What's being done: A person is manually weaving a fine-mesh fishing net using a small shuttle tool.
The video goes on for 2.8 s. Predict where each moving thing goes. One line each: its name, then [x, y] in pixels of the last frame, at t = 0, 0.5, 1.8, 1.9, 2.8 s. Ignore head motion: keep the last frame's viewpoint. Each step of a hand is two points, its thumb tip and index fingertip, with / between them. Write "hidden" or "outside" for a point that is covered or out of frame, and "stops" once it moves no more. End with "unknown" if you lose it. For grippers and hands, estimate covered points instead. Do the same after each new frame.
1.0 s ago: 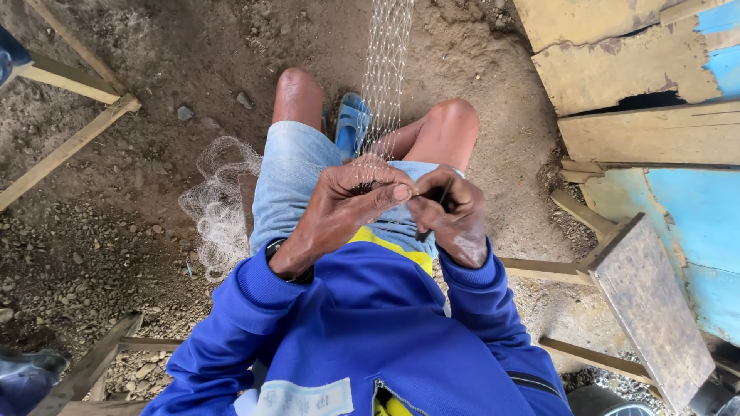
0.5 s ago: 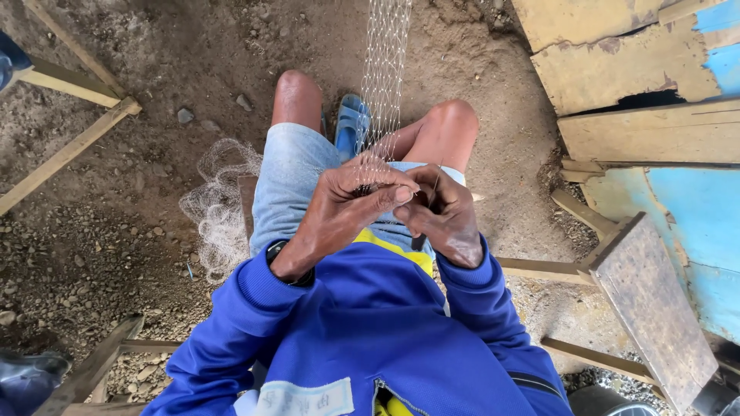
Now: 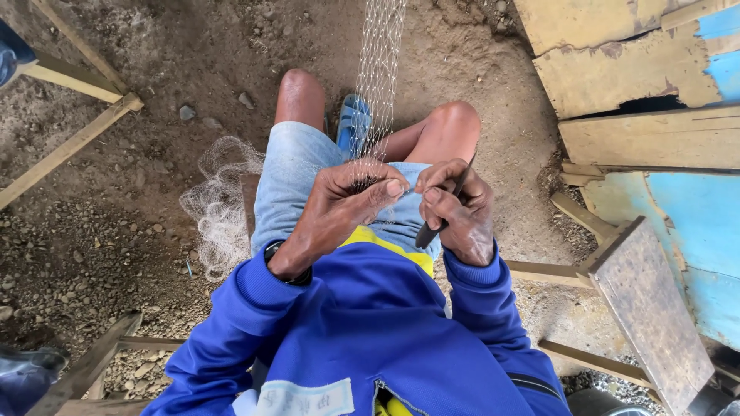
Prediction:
white fine-mesh fishing net: [376, 98] [389, 99] [381, 100] [380, 99] [418, 106]
small dark pointed shuttle tool: [446, 201] [442, 207] [418, 217] [419, 216] [427, 220]
left hand: [401, 186]/[404, 185] [408, 185]/[415, 184] [397, 182]/[406, 183] [395, 180]/[403, 182] [359, 135]/[373, 140]
right hand: [424, 194]/[428, 186] [415, 203]/[422, 198] [391, 220]/[388, 200] [395, 218]/[392, 203] [405, 205]/[415, 206]

